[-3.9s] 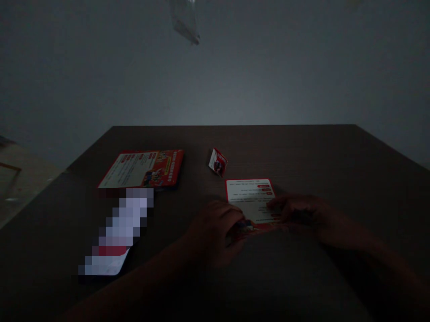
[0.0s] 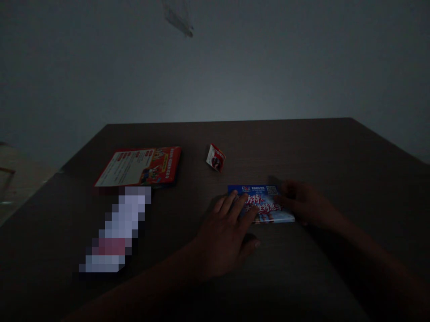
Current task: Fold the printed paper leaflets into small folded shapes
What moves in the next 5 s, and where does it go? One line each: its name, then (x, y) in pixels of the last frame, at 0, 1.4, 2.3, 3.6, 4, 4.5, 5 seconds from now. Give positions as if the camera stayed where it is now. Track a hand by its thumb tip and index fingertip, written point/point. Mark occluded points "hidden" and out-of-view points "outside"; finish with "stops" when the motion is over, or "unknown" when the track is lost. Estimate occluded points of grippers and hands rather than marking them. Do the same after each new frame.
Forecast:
blue printed paper leaflet: (258, 204) (259, 204) (256, 214) (246, 219) stops
left hand: (260, 245)/(258, 210) (260, 245)/(259, 210) (256, 257)/(257, 220) (241, 246)/(254, 219) stops
right hand: (274, 198)/(283, 200) (275, 199)/(285, 201) (273, 206)/(283, 209) (264, 210)/(273, 214) stops

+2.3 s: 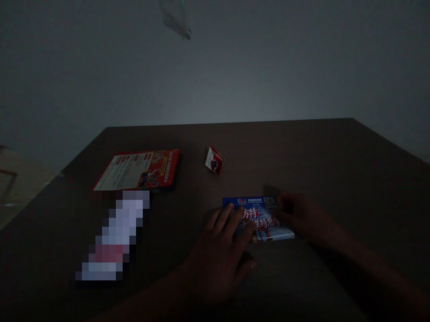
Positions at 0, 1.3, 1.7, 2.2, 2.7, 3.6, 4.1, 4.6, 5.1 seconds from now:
blue printed paper leaflet: (256, 219) (246, 224) stops
left hand: (256, 264)/(256, 225) (241, 252)/(253, 225) (242, 252)/(254, 225) (242, 253)/(254, 224) (240, 253)/(253, 224) (242, 253)/(254, 225) (246, 254)/(253, 222) (250, 254)/(253, 222) (250, 254)/(253, 222)
right hand: (273, 211)/(283, 214) (264, 215)/(273, 219) (265, 215)/(274, 220) (265, 215)/(274, 219) (264, 215)/(274, 220) (265, 214)/(274, 219) (263, 214)/(274, 219) (263, 215)/(273, 219) (262, 214)/(270, 216)

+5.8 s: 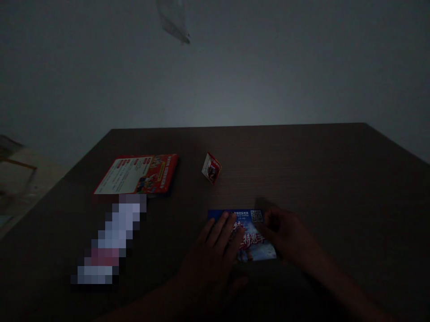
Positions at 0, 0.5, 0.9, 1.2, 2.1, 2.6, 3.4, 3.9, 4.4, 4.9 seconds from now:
left hand: (245, 279)/(246, 232) (254, 300)/(243, 229) (254, 302)/(242, 229) (254, 301)/(242, 229) (242, 300)/(256, 255) (222, 284)/(250, 267) (215, 271)/(233, 269) (206, 271)/(215, 276) (207, 261)/(215, 267) (227, 271)/(234, 235)
right hand: (258, 224)/(266, 230) (254, 235)/(261, 223) (240, 251)/(253, 213) (243, 256)/(255, 211) (262, 254)/(259, 214) (264, 255)/(260, 218) (266, 255)/(261, 221) (279, 255)/(273, 223) (279, 253)/(271, 222) (278, 254)/(269, 224)

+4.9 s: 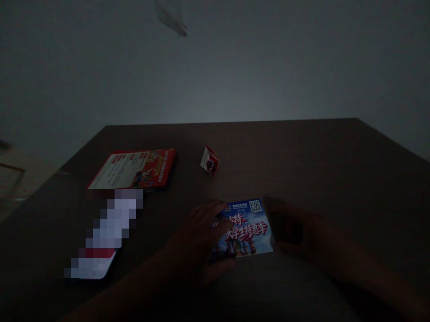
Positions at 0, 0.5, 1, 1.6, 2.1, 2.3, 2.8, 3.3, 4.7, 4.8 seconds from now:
blue printed paper leaflet: (241, 228) (241, 228) (242, 228) (241, 228) (240, 228) (241, 227) (241, 226) (241, 225) (261, 214) (255, 216)
left hand: (227, 262)/(234, 226) (227, 258)/(234, 224) (228, 258)/(234, 222) (229, 255)/(233, 224) (229, 255)/(234, 223) (228, 256)/(233, 221) (230, 253)/(233, 220) (231, 251)/(235, 220) (224, 234)/(227, 219) (217, 214)/(220, 216)
right hand: (279, 243)/(269, 215) (272, 240)/(259, 204) (263, 222)/(255, 200) (264, 224)/(257, 201) (268, 263)/(253, 208) (266, 258)/(252, 206) (265, 255)/(254, 203) (263, 251)/(252, 203) (269, 217)/(264, 212) (269, 217)/(264, 210)

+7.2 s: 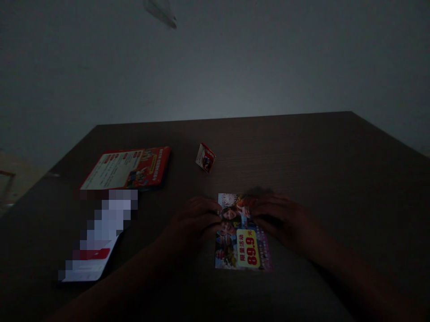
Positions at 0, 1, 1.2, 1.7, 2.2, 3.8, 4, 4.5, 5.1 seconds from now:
blue printed paper leaflet: (243, 231) (240, 230) (241, 232) (235, 228) (236, 227) (241, 225) (239, 218) (240, 211) (240, 209)
left hand: (222, 227)/(226, 223) (217, 249)/(218, 208) (215, 269)/(219, 203) (226, 267)/(230, 197) (236, 261)/(229, 195) (225, 249)/(224, 246) (223, 240)/(222, 237) (219, 227)/(217, 227) (219, 221)/(218, 222)
right hand: (256, 221)/(249, 216) (255, 221)/(248, 215) (251, 220)/(246, 216) (250, 220)/(245, 216) (251, 217)/(245, 213) (269, 273)/(246, 223) (264, 256)/(244, 229) (255, 228)/(246, 226) (253, 217)/(252, 223)

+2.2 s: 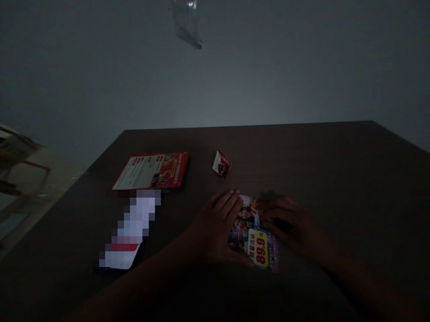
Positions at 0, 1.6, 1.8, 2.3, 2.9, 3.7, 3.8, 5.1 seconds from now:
blue printed paper leaflet: (253, 233) (258, 231) (256, 224) (256, 217) (256, 215) (254, 214) (254, 214) (258, 225)
left hand: (253, 265)/(245, 201) (243, 252)/(242, 249) (241, 243)/(239, 240) (235, 231)/(233, 231) (236, 225)/(234, 226) (235, 221)/(230, 223) (235, 220)/(232, 218) (232, 206)/(231, 207)
right hand: (267, 224)/(261, 219) (286, 279)/(264, 229) (280, 263)/(262, 234) (271, 235)/(263, 232) (269, 224)/(268, 229) stops

